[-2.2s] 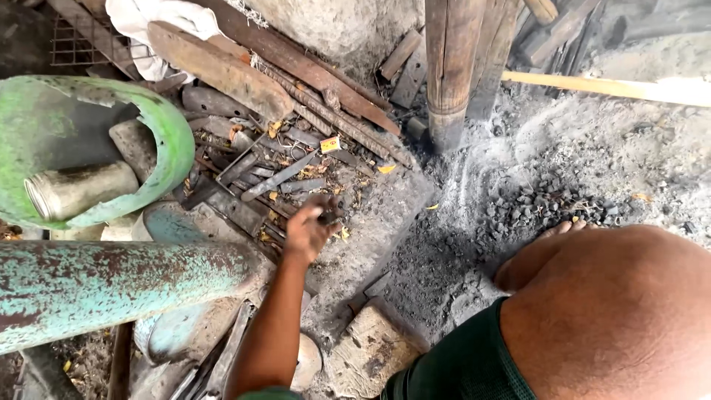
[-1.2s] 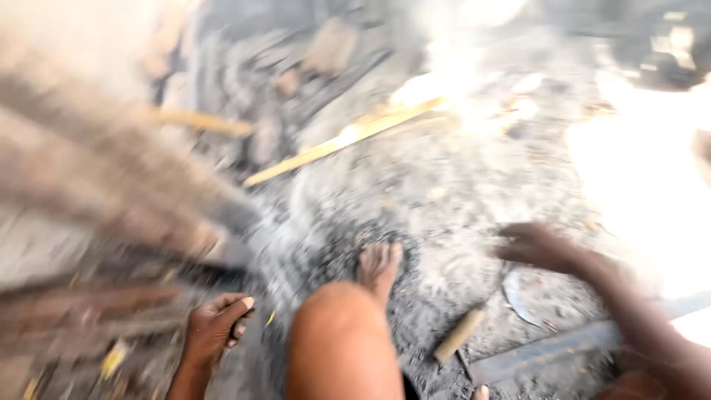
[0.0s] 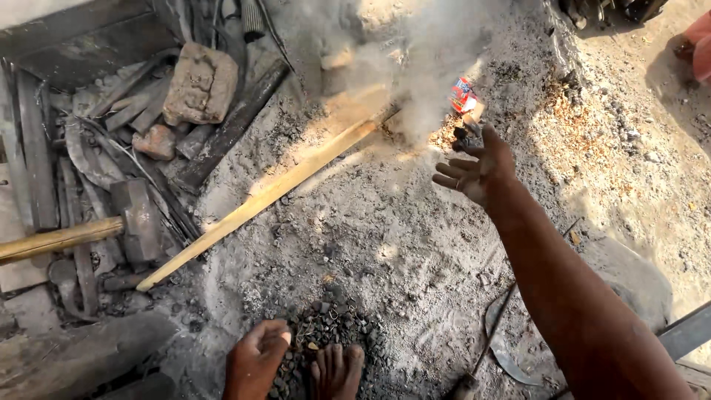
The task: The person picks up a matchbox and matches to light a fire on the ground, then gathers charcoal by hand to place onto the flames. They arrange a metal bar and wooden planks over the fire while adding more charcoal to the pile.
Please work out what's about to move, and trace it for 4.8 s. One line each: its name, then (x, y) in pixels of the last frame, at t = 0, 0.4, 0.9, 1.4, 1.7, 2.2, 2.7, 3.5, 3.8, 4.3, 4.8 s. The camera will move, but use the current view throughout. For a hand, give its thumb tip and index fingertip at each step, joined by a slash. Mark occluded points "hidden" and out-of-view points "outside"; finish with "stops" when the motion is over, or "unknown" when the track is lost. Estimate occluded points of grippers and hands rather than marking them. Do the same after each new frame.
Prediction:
large handful of charcoal pieces: (331, 327) (331, 327) (331, 327) (331, 327) (331, 327) (331, 327) (331, 327) (331, 327) (301, 322) (293, 320) (297, 339)
left hand: (287, 336)/(285, 326) (254, 383)/(236, 373) outside/(227, 399) (251, 346)/(227, 333) (247, 312)/(235, 306) (272, 334)/(241, 315) (260, 325)/(249, 305) (271, 386)/(221, 378) (267, 345)/(228, 332) (257, 335)/(263, 316) (268, 325)/(277, 316)
right hand: (479, 133)/(456, 147) (388, 292)/(394, 270) (357, 351)/(369, 331) (338, 330)/(334, 302) (342, 326)/(343, 301) (329, 297)/(324, 289) (318, 337)/(320, 314) (309, 325)/(321, 299) (318, 349)/(323, 308) (306, 345)/(301, 309) (289, 331)/(291, 317)

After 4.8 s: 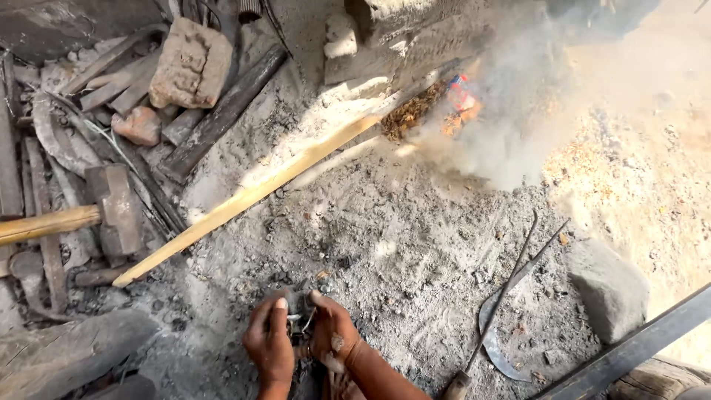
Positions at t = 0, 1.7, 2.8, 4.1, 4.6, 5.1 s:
large handful of charcoal pieces: (300, 319) (395, 326) (399, 327) (411, 319) (419, 314) (423, 313)
left hand: (278, 301)/(285, 293) (350, 375)/(342, 373) (364, 366)/(353, 342) (365, 373)/(355, 349) stops
right hand: (303, 305)/(299, 294) (426, 298)/(383, 298) (430, 297)/(384, 299) (442, 292)/(402, 289) (451, 289)/(414, 284) (454, 288)/(418, 282)

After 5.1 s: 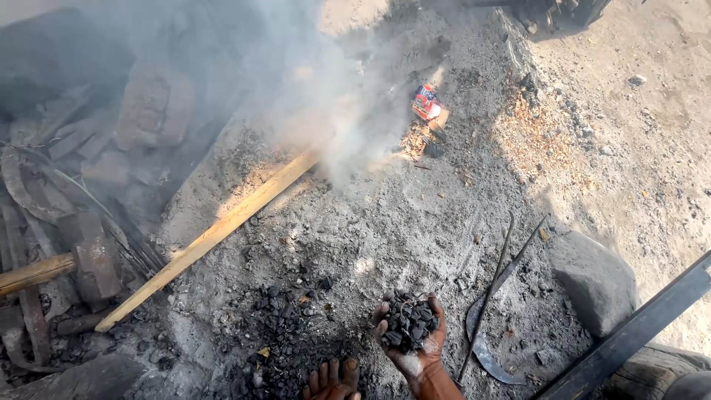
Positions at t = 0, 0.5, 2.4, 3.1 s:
large handful of charcoal pieces: (408, 322) (412, 320) (432, 138) hidden
right hand: (433, 296)/(397, 293) (439, 292)/(399, 290) (458, 114)/(447, 113) (611, 285)/(571, 258)

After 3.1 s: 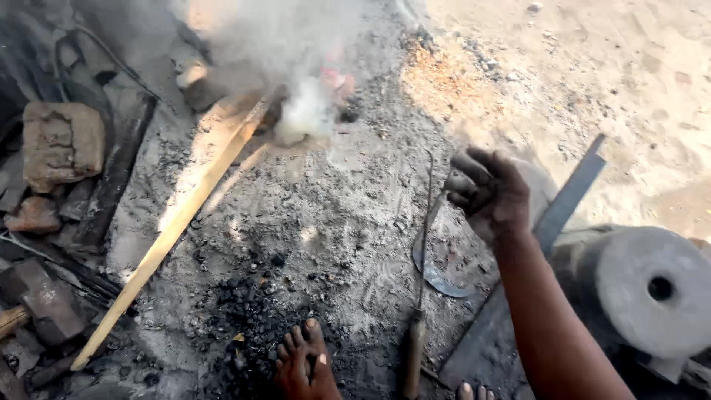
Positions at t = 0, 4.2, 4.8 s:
rusty sickle with blue patterned handle: hidden (236, 325) outside
left hand: (311, 378)/(299, 369) (247, 338)/(246, 347) outside

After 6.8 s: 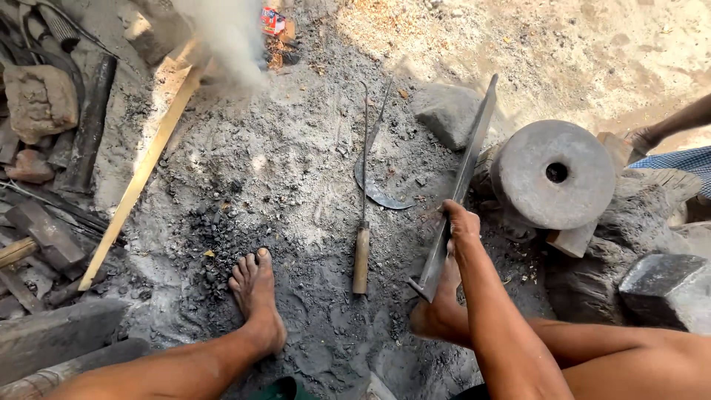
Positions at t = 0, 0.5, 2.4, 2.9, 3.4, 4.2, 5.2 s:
long flat metal bar: (458, 194) (428, 237) (166, 155) (174, 161) (183, 166) (180, 175) (165, 193)
pale stamped brick: (41, 100) (41, 100) (41, 100) (41, 100) (41, 100) (41, 100) (6, 126)
left hand: (264, 256)/(262, 264) (247, 299)/(231, 272) unknown
right hand: (439, 209)/(444, 217) (410, 241)/(417, 248) (143, 182)/(143, 188) (159, 225)/(170, 226) unknown

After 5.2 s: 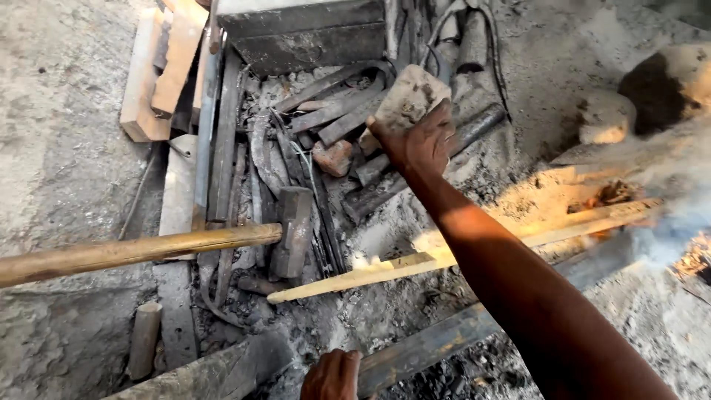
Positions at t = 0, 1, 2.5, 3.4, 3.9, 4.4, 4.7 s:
long flat metal bar: (478, 320) (513, 316) (492, 320) (491, 318) (496, 315) (487, 320) (479, 325)
pale stamped brick: (407, 103) outside outside (368, 359) (401, 348) (398, 359) (398, 359)
left hand: (371, 393)/(355, 350) (346, 372)/(356, 328) (361, 389)/(355, 344) (362, 392)/(358, 347) (363, 382)/(355, 338) (368, 390)/(352, 343) (371, 391)/(353, 345)
right hand: (369, 125)/(441, 103) outside outside/(391, 379) outside/(409, 364) (394, 394)/(436, 360) (475, 336)/(469, 337) (472, 336)/(469, 337)

